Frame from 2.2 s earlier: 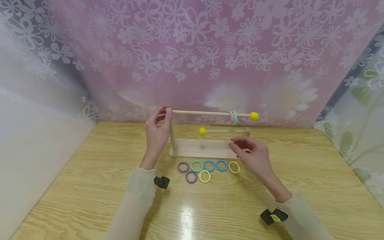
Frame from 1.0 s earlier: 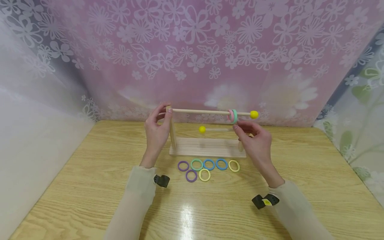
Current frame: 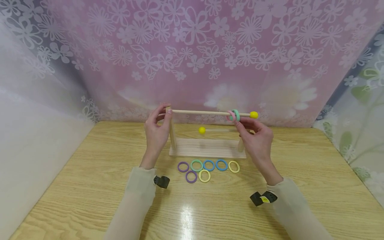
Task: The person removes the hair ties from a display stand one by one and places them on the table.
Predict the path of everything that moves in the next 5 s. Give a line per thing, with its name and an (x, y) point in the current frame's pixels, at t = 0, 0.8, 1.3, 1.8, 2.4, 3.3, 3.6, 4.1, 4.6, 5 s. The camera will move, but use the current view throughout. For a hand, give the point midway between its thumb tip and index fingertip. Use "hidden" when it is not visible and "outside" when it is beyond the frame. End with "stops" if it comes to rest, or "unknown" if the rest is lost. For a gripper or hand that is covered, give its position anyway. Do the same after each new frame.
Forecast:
mint green hair tie: (236, 116) (242, 115) (246, 115) (249, 115) (254, 115) (260, 120) (260, 122) (256, 131) (252, 136) (247, 140)
right hand: (240, 121) (247, 119) (252, 119) (256, 119) (260, 118) (267, 123) (267, 126) (264, 134) (261, 139) (256, 142)

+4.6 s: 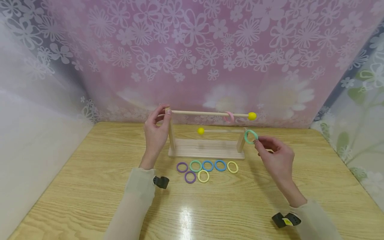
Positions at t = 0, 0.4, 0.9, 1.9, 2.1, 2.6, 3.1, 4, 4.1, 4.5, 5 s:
mint green hair tie: (251, 137) (246, 141) (241, 145) (227, 157) (225, 159) (221, 166) (219, 172) (217, 175) stops
right hand: (259, 140) (255, 143) (250, 146) (236, 157) (234, 159) (230, 164) (228, 170) (226, 173) (226, 173) (230, 167) (236, 152)

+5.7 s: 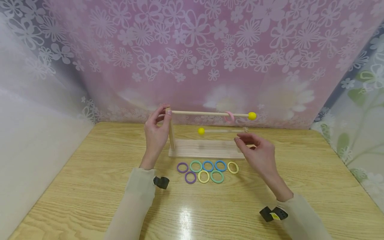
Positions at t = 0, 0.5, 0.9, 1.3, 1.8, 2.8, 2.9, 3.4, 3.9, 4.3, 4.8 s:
pink hair tie: (230, 117) (230, 117) (230, 117) (230, 117) (230, 118) (230, 118) (230, 117) (229, 116) (231, 117) (235, 117) (240, 117)
right hand: (240, 137) (240, 128) (240, 124) (238, 121) (236, 119) (235, 119) (235, 119) (233, 118) (236, 119) (240, 118) (246, 118)

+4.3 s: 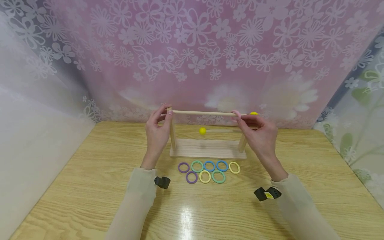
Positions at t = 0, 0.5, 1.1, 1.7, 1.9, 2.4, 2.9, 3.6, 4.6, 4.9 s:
pink hair tie: (236, 117) (241, 117) (246, 118) (252, 119) (253, 119) (256, 118) (258, 119) (260, 128) (251, 140) (249, 144)
right hand: (242, 118) (248, 118) (254, 119) (258, 119) (260, 119) (263, 118) (266, 120) (269, 129) (261, 141) (259, 145)

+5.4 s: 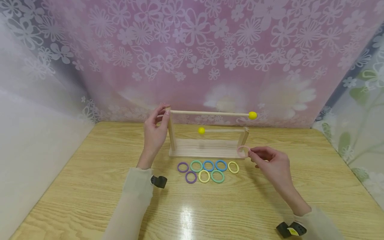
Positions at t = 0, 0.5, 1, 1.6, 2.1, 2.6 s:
pink hair tie: (244, 152) (239, 158) (236, 165) (232, 174) (231, 176) (231, 177)
right hand: (253, 151) (248, 157) (245, 163) (242, 171) (240, 174) (239, 175)

